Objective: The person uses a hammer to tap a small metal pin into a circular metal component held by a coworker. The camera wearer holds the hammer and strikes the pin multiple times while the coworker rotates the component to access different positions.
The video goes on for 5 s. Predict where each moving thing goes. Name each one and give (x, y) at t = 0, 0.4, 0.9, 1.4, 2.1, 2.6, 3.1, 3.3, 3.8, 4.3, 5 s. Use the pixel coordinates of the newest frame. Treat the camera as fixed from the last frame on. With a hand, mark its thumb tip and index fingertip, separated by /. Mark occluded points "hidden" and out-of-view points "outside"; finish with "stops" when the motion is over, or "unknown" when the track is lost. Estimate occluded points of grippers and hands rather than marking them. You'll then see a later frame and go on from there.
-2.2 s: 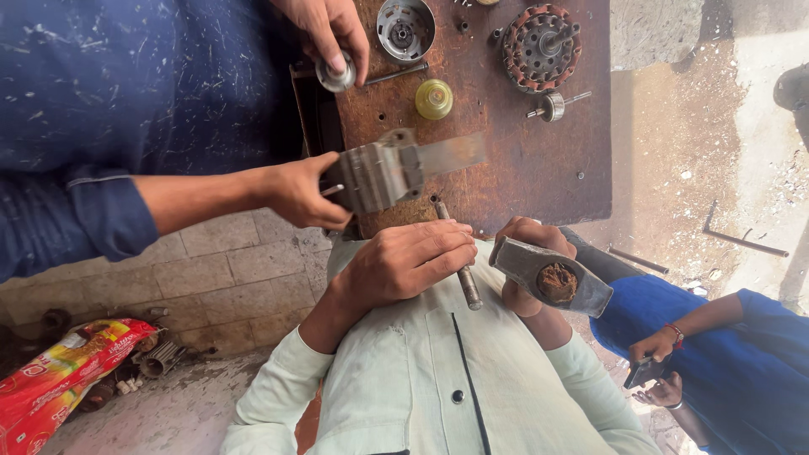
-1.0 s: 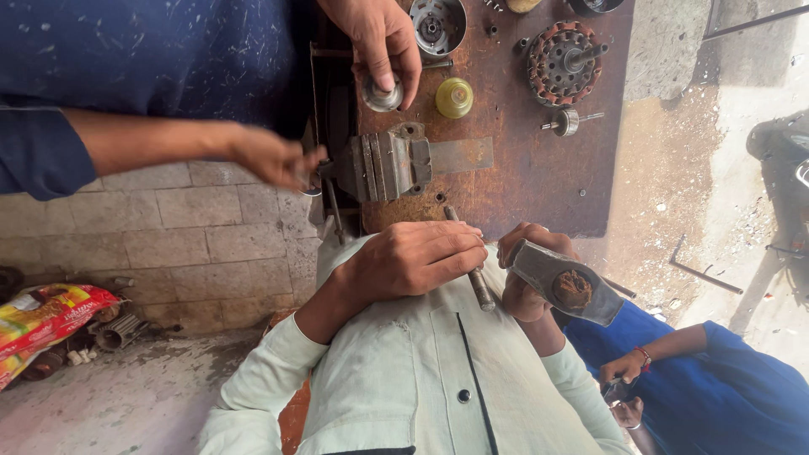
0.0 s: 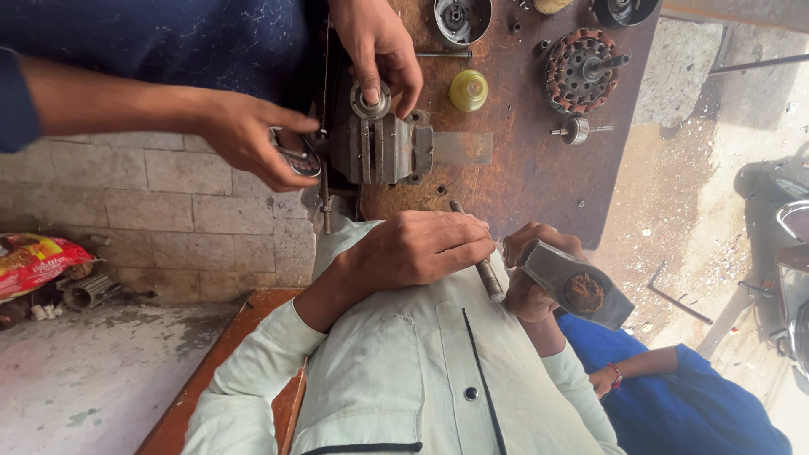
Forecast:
steel hammer with wooden handle: (575, 286) (576, 280) (573, 278) (464, 155) (617, 289) (589, 282) (529, 277) (511, 254) (439, 120) (464, 118) (457, 149)
thick steel punch rod: (479, 253) (478, 252) (478, 251) (464, 227) (451, 219) (447, 217) (448, 215) (447, 215) (449, 215) (452, 212) (458, 217)
left hand: (472, 252)/(486, 243) (472, 252)/(488, 242) (470, 251)/(484, 242) (460, 229)/(465, 220) (446, 227)/(456, 217) (442, 225)/(451, 217) (442, 223)/(452, 213) (442, 220)/(452, 213) (447, 223)/(456, 209) (451, 228)/(457, 216) (451, 227)/(461, 216)
right hand: (551, 299)/(519, 264) (552, 294)/(523, 257) (540, 291)/(532, 243) (484, 191)/(498, 158) (558, 266)/(559, 230) (530, 237)/(533, 234) (476, 229)/(505, 232) (469, 216)/(497, 215) (450, 164)/(463, 122) (481, 153)/(494, 124) (485, 186)/(511, 183)

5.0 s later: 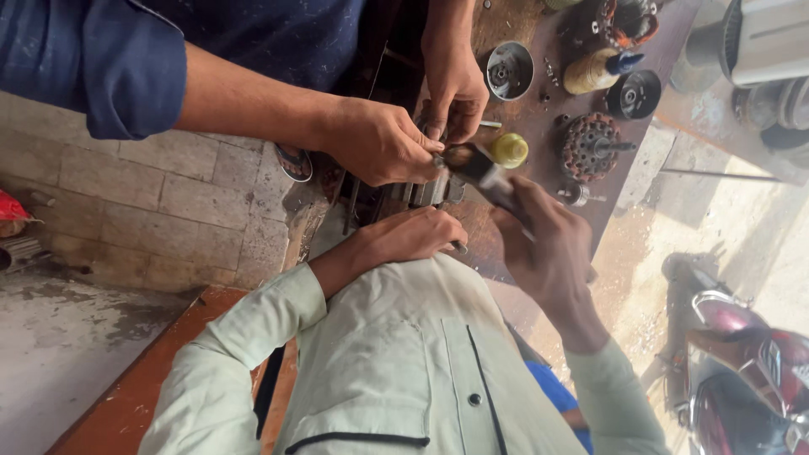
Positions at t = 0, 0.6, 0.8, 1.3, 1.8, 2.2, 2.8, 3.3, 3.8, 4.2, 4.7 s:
steel hammer with wooden handle: (489, 181) (596, 208) (588, 213) (578, 209) (532, 197) (526, 205) (510, 196) (478, 166) (506, 154) (509, 153) (597, 195)
right hand: (511, 219)/(528, 221) (585, 249)/(572, 205) (584, 250)/(570, 204) (574, 245)/(549, 215) (535, 235)/(526, 221) (530, 238)/(525, 223) (516, 231)/(515, 210) (484, 199)/(499, 179) (508, 184)/(529, 180) (512, 186)/(532, 182) (594, 228)/(586, 209)

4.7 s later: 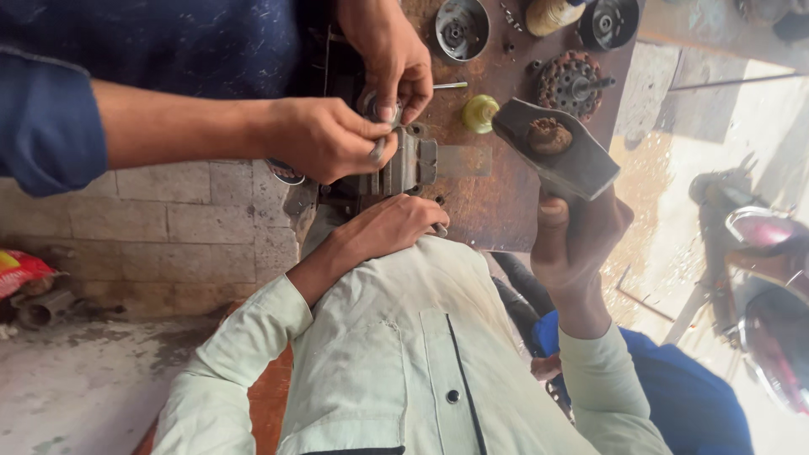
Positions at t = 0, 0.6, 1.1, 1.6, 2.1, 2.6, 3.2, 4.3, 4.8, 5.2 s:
steel hammer with wooden handle: (555, 154) (513, 173) (495, 174) (445, 166) (500, 199) (449, 141) (547, 153) (628, 217) (580, 304) (551, 332)
right hand: (552, 192)/(552, 169) (517, 199)/(528, 165) (508, 200)/(519, 171) (459, 198)/(480, 170) (475, 189)/(486, 166) (460, 169)/(488, 168) (555, 190)/(550, 165) (613, 249)/(596, 185) (548, 277)/(528, 252) (496, 277)/(509, 261)

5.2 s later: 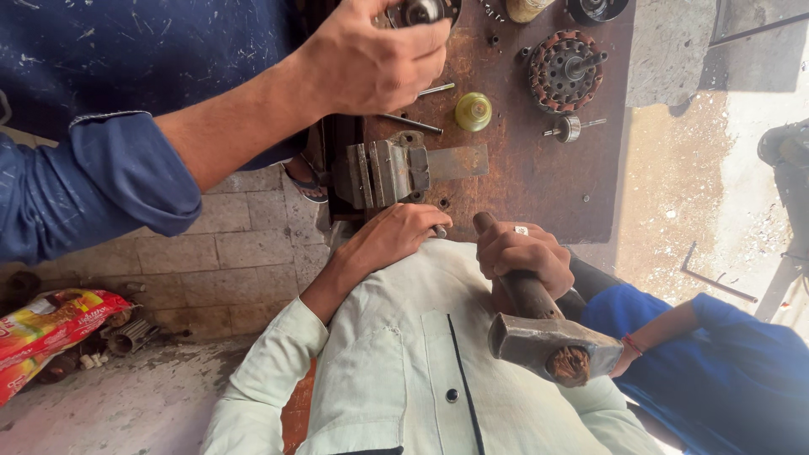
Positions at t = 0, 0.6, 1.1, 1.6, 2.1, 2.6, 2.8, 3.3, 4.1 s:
steel hammer with wooden handle: (546, 334) (549, 281) (541, 215) (517, 203) (502, 214) (502, 215) (478, 221) (479, 237) (518, 207)
right hand: (485, 282)/(498, 264) (510, 266)/(507, 236) (489, 197)/(507, 211) (476, 189)/(497, 203) (474, 204)/(496, 205) (475, 203)/(501, 206) (463, 202)/(483, 210) (458, 207)/(481, 211) (479, 194)/(490, 203)

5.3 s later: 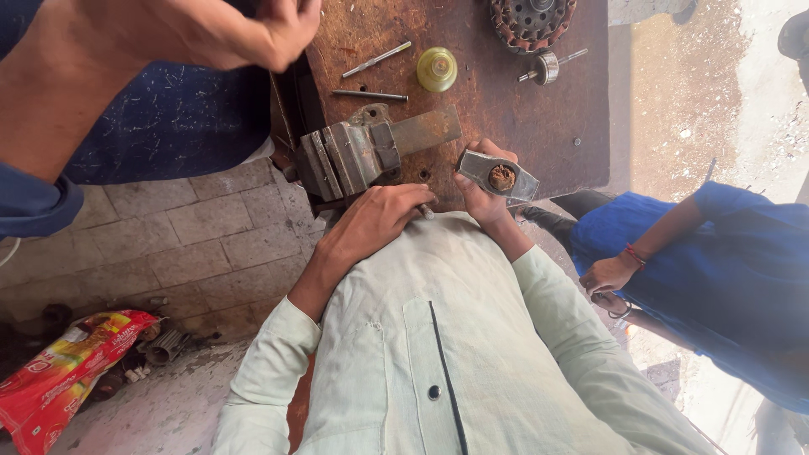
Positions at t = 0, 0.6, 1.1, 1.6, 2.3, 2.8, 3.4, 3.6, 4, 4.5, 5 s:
steel hammer with wooden handle: (497, 176) (495, 175) (492, 174) (488, 175) (484, 174) (478, 172) (481, 171) stops
right hand: (452, 171)/(468, 172) (451, 173)/(469, 173) (447, 171)/(463, 171) (444, 174)/(464, 173) (440, 174)/(458, 171) (436, 176)/(459, 168) (435, 173)/(456, 168) (437, 173)/(458, 170) stops

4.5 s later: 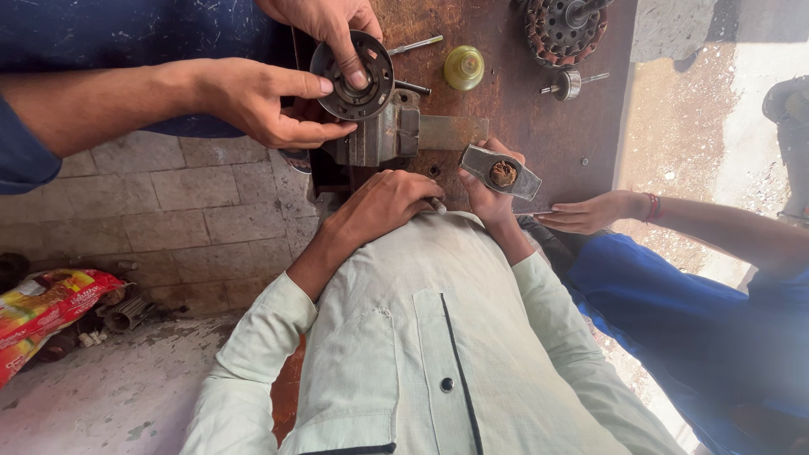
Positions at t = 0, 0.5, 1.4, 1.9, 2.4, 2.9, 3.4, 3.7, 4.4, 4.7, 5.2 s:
steel hammer with wooden handle: (499, 172) (502, 171) (514, 157) (481, 172) (463, 145) (507, 151) (406, 124) (406, 105) (461, 139) (454, 98) (459, 105)
thick steel punch rod: (436, 203) (438, 207) (343, 118) (351, 116) (344, 114) (354, 110) (351, 114) (353, 117) (359, 127) (352, 128) (360, 118)
left hand: (428, 205)/(438, 194) (434, 210)/(444, 193) (367, 112)/(353, 97) (369, 114)/(355, 99) (360, 115)/(346, 100) (367, 117)/(353, 102) (369, 122)/(354, 99) (374, 126)/(362, 112) (366, 120)/(357, 104) (368, 121)/(356, 112) (383, 129)/(363, 114)
right hand: (458, 168)/(472, 168) (461, 168)/(472, 166) (479, 165)/(483, 158) (444, 191)/(469, 180) (469, 195)/(467, 142) (435, 164)/(459, 125) (435, 164)/(476, 147) (437, 151)/(462, 123) (458, 161)/(475, 130) (473, 140)/(498, 125) (474, 169)/(491, 118)

